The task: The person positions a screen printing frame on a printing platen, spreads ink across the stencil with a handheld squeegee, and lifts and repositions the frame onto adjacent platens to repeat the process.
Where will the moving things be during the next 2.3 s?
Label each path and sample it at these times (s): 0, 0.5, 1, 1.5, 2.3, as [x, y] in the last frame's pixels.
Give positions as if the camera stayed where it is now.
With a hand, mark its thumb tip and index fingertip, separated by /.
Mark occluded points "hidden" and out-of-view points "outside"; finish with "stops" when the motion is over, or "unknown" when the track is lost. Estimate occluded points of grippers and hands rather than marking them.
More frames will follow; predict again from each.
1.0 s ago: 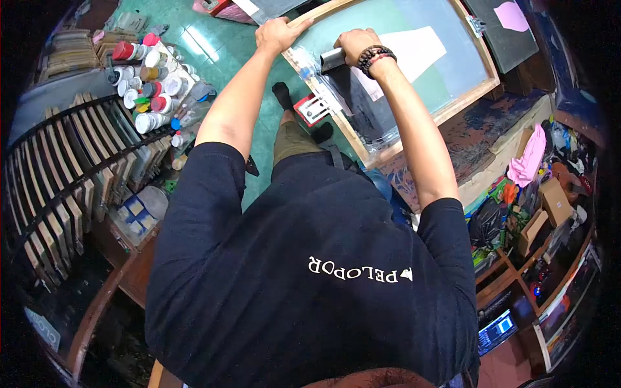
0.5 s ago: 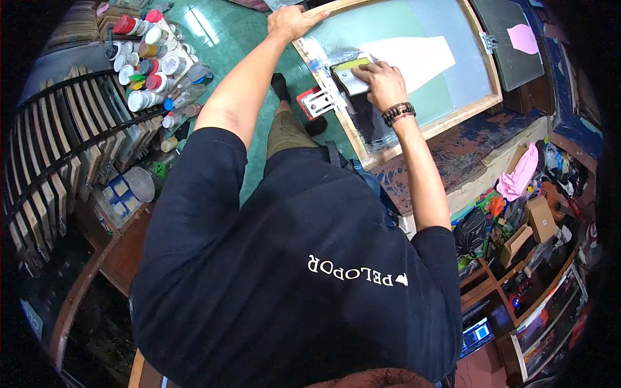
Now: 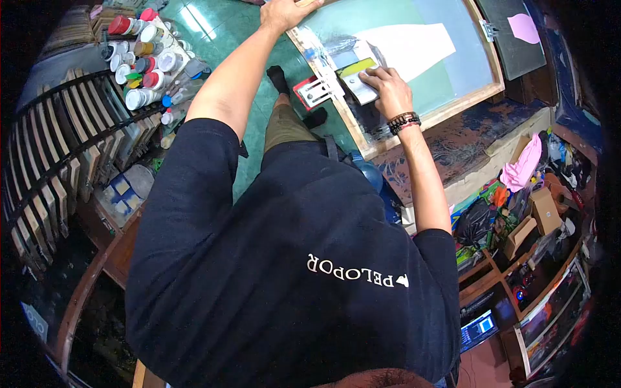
squeegee with yellow blade and metal handle: [361, 81] [372, 102] [365, 76] [357, 65] [375, 101]
right hand: [382, 89]/[363, 76] [392, 108]/[374, 96] [389, 80]/[370, 68] [379, 71]/[362, 58] [393, 104]/[377, 94]

